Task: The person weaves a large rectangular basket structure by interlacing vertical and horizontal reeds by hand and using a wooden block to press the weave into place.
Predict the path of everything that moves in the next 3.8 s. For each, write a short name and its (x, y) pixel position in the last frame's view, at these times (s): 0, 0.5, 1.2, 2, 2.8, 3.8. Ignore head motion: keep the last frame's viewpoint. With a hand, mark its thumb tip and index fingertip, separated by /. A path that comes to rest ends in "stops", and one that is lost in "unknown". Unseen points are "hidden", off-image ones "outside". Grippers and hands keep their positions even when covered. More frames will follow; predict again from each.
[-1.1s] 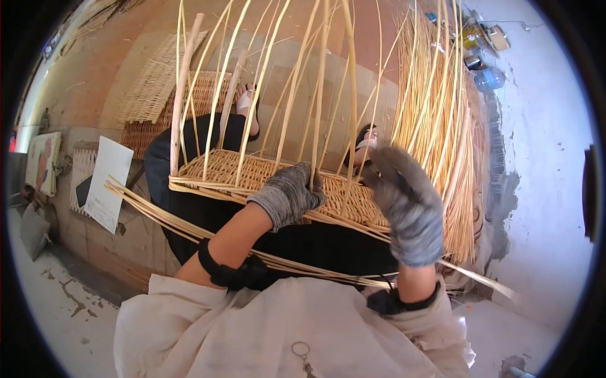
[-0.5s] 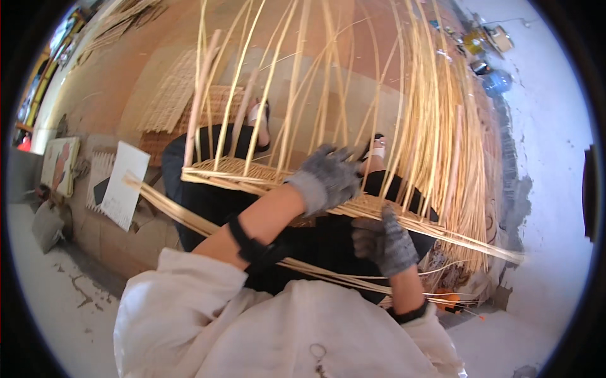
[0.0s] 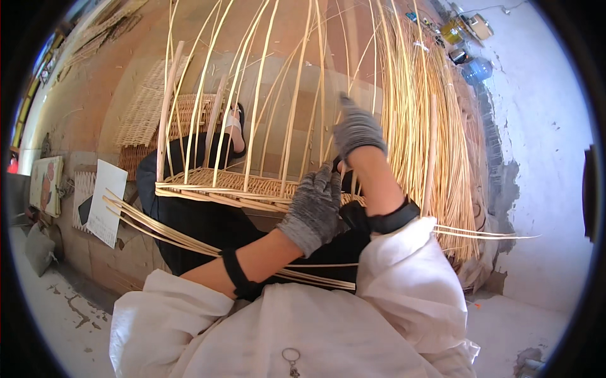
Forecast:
rectangular wicker basket frame with upright reeds: (289, 184) (292, 192) (296, 190) (277, 191) (296, 190) (303, 192)
long thin weaving reed: hidden (386, 261) (395, 272) (368, 267) (361, 114) (446, 238)
left hand: (349, 227)/(339, 175) (334, 241)/(339, 216) (320, 251)/(339, 242) (310, 271)/(325, 253) (354, 205)/(336, 201) (349, 230)/(357, 205)
right hand: (339, 127)/(347, 103) (344, 270)/(342, 260) (395, 282)/(400, 270) (385, 274)/(387, 277) (364, 145)/(364, 124) (414, 233)/(395, 246)

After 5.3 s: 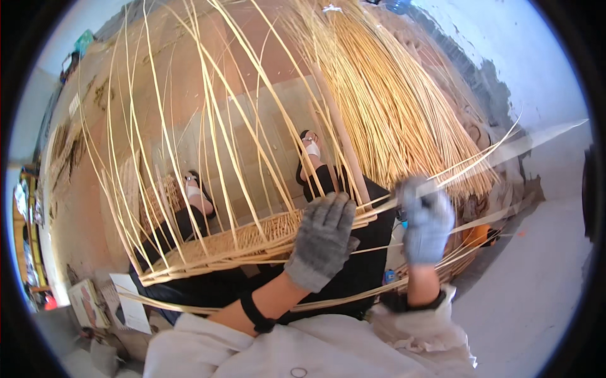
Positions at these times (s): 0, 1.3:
left hand: (358, 236)/(344, 196) (256, 305)/(251, 288)
right hand: (404, 182)/(400, 180) (357, 226)/(378, 203)

